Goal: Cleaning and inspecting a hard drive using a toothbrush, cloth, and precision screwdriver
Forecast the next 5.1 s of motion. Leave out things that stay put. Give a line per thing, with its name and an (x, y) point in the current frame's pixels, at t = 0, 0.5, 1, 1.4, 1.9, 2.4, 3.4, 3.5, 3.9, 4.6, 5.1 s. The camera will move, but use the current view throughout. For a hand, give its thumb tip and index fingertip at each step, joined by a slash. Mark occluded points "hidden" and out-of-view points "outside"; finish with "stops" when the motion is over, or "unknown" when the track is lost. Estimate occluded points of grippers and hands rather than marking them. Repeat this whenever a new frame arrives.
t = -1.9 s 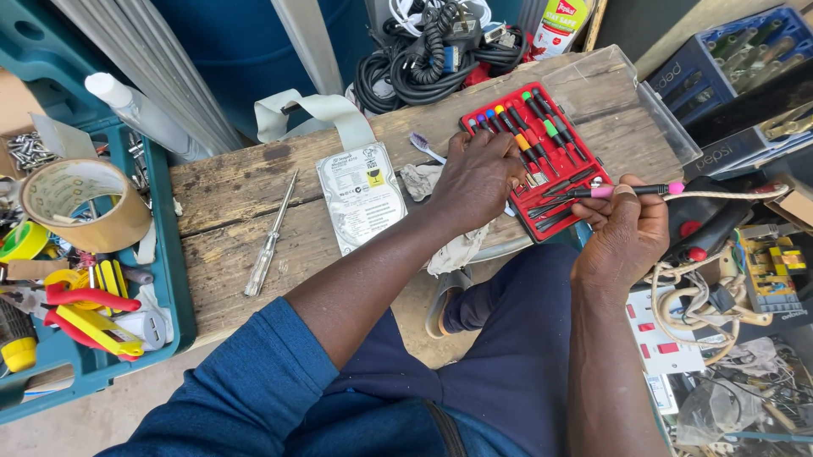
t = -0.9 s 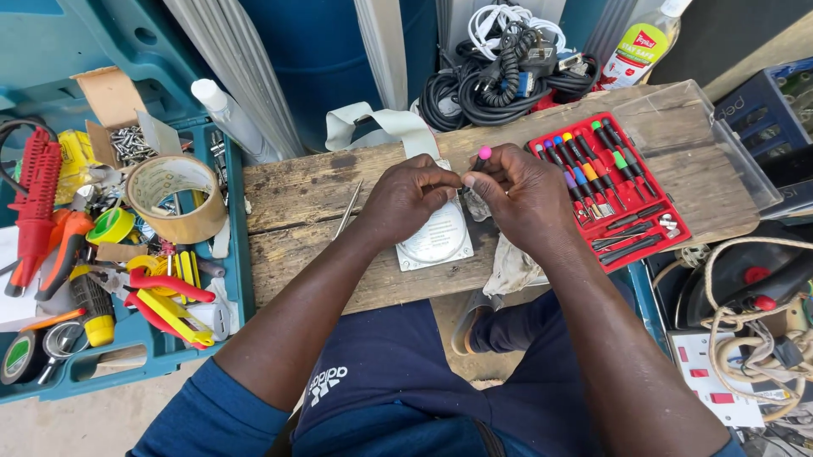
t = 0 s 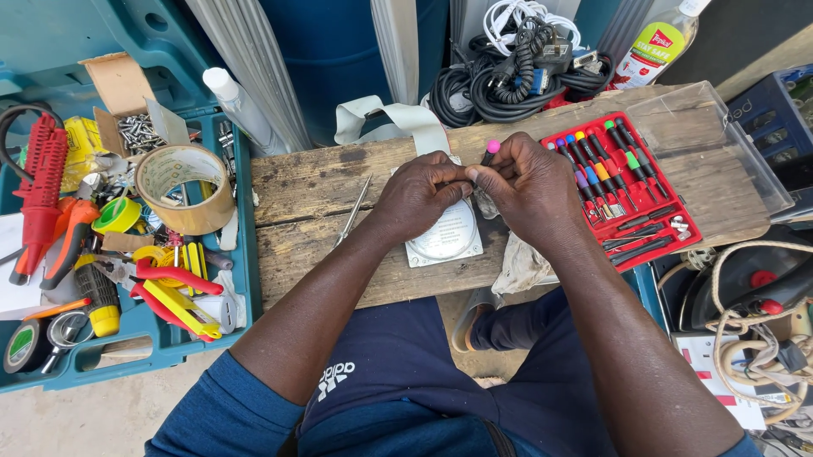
black precision screwdriver with pink cap: (485, 161) (487, 159) (484, 160) (466, 163) (477, 161) (493, 159) (495, 161) (495, 164) (493, 157) (497, 164) (512, 162)
left hand: (467, 186)/(477, 177) (466, 185)/(477, 179) (475, 184)/(478, 180) (479, 195)/(455, 196) (479, 184)/(477, 175) (493, 184)/(470, 175) (490, 191)/(482, 182) (493, 191)/(478, 185) (487, 190)/(475, 176) (471, 192)/(474, 195) (475, 191)/(477, 196)
right hand: (479, 170)/(493, 169) (477, 168)/(497, 168) (473, 167)/(496, 169) (460, 172)/(475, 167) (474, 168)/(470, 166) (467, 163)/(476, 144) (485, 165)/(485, 113) (476, 168)/(492, 106) (486, 156)/(481, 145) (502, 167)/(483, 161) (514, 161)/(513, 149)

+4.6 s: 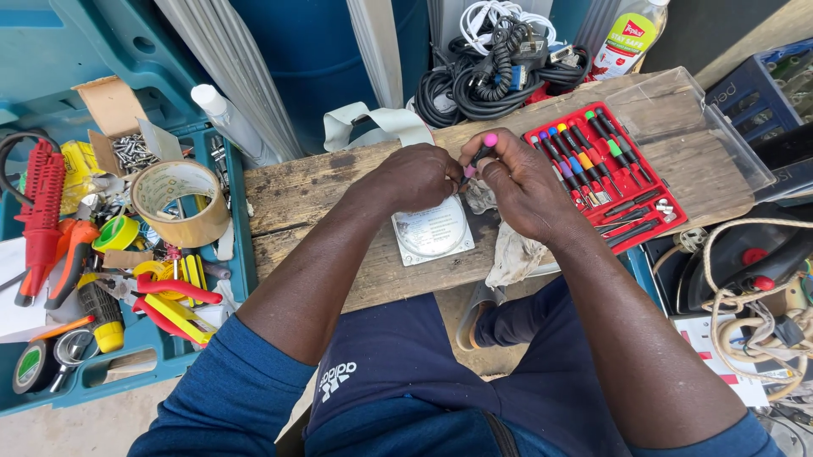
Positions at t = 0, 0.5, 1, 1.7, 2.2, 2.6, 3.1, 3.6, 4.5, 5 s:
black precision screwdriver with pink cap: (478, 157) (492, 155) (498, 163) (518, 164) (532, 159) (566, 153) (686, 134) (685, 147) (455, 122) (453, 120)
left hand: (457, 187)/(461, 190) (461, 186)/(463, 190) (460, 188)/(460, 194) (465, 180)/(464, 183) (459, 183)/(459, 194) (467, 189)/(462, 195) (558, 201)/(552, 212) (579, 169)/(590, 171) (432, 159)/(444, 154) (439, 147)/(450, 144)
right hand: (482, 160)/(464, 155) (493, 153)/(491, 141) (500, 158)/(505, 147) (512, 158)/(520, 148) (528, 152)/(534, 144) (567, 143)/(574, 137) (692, 126)/(703, 125) (686, 142)/(709, 140) (454, 127)/(459, 117) (447, 124)/(461, 119)

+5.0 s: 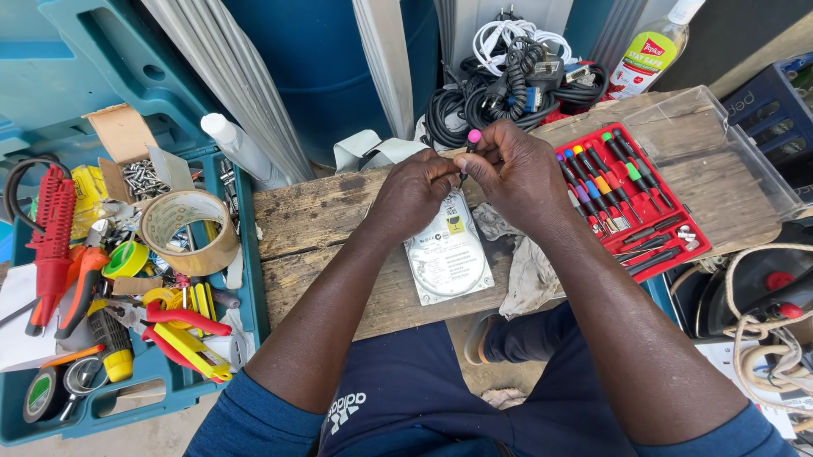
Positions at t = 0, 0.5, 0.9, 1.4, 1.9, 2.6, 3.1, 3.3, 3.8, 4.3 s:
left hand: (454, 176)/(465, 172) (466, 168)/(467, 166) (463, 168)/(464, 172) (470, 172)/(471, 177) (468, 174)/(466, 173) (470, 176)/(459, 182) (509, 256)/(484, 243) (506, 260)/(484, 249) (499, 255)/(485, 252) (496, 253)/(486, 252)
right hand: (463, 155)/(477, 149) (464, 150)/(482, 148) (463, 152)/(480, 148) (470, 158)/(485, 160) (463, 158)/(480, 156) (467, 114)/(451, 148) (458, 105)/(462, 157) (449, 105)/(460, 157) (438, 109)/(463, 155) (453, 142)/(447, 154)

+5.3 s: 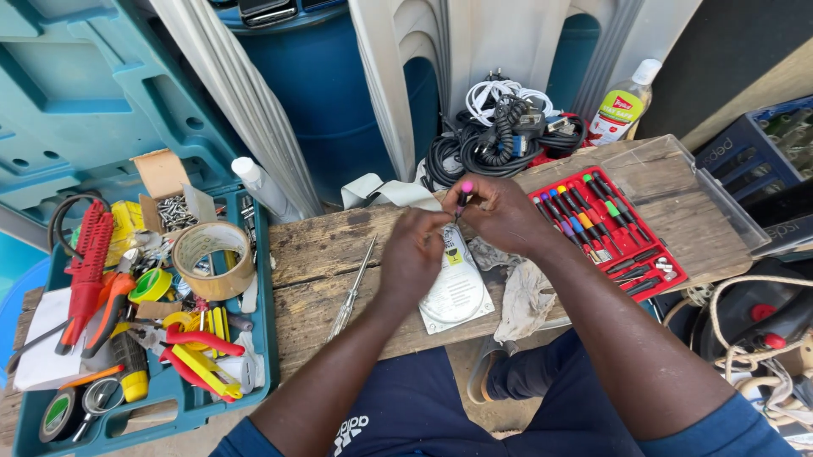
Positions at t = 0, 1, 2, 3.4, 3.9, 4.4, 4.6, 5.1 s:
black precision screwdriver with pink cap: (462, 199) (482, 197) (496, 191) (472, 196) (468, 193) (466, 202) (471, 196) (474, 197)
left hand: (435, 231)/(451, 223) (453, 217)/(460, 219) (456, 220)/(463, 225) (453, 221)/(459, 224) (452, 223)/(457, 224) (451, 222)/(459, 220) (449, 222)/(457, 220) (454, 217)/(459, 221)
right hand: (461, 211)/(445, 203) (477, 207)/(465, 205) (481, 205)/(484, 186) (459, 204)/(465, 191) (460, 199)/(456, 182) (456, 209)/(456, 202) (456, 204)/(455, 194) (473, 207)/(459, 189)

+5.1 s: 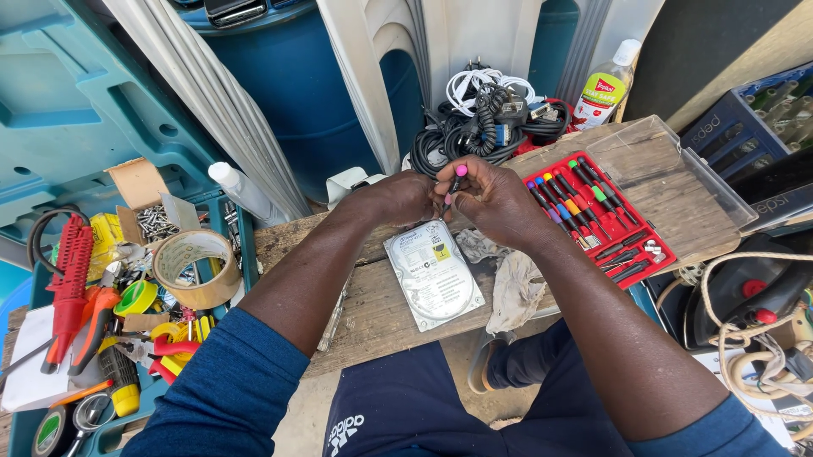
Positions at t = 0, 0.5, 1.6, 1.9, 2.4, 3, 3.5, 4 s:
black precision screwdriver with pink cap: (453, 188) (473, 179) (633, 183) (563, 188) (416, 218) (374, 216) (375, 214) (364, 217)
left hand: (438, 209)/(444, 213) (445, 210)/(447, 214) (564, 236)/(573, 242) (489, 274)/(480, 238) (471, 313)/(468, 276) (460, 304)/(466, 275) (460, 302)/(467, 274) (457, 301)/(464, 280)
right hand: (453, 198)/(438, 181) (463, 185)/(467, 166) (620, 185)/(635, 174) (549, 189)/(560, 176) (411, 219)/(408, 206) (373, 219)/(372, 211) (369, 218)/(372, 212) (356, 220)/(365, 211)

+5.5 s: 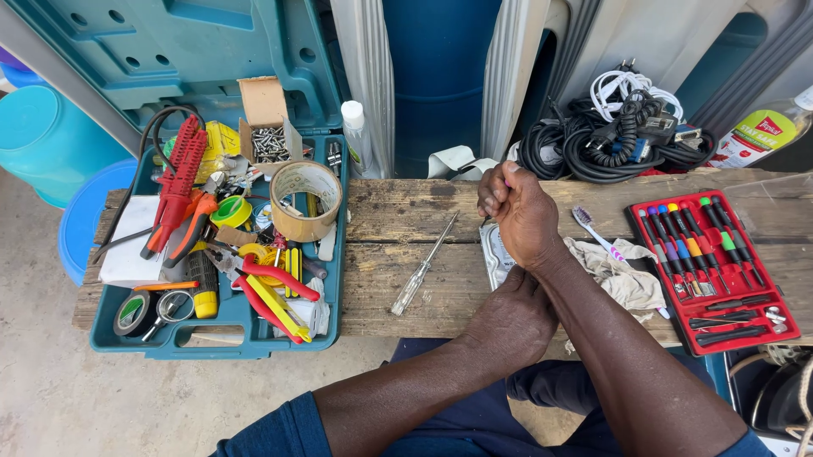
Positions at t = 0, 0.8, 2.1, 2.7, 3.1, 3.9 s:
left hand: (554, 314)/(558, 298) (546, 318)/(556, 293) (543, 324)/(561, 289) (522, 283)/(530, 276) (496, 207)/(507, 194) (492, 225)/(494, 220)
right hand: (506, 163)/(502, 197) (486, 155)/(493, 193) (500, 151)/(486, 193) (474, 162)/(451, 177) (478, 165)/(482, 129) (487, 201)/(483, 190)

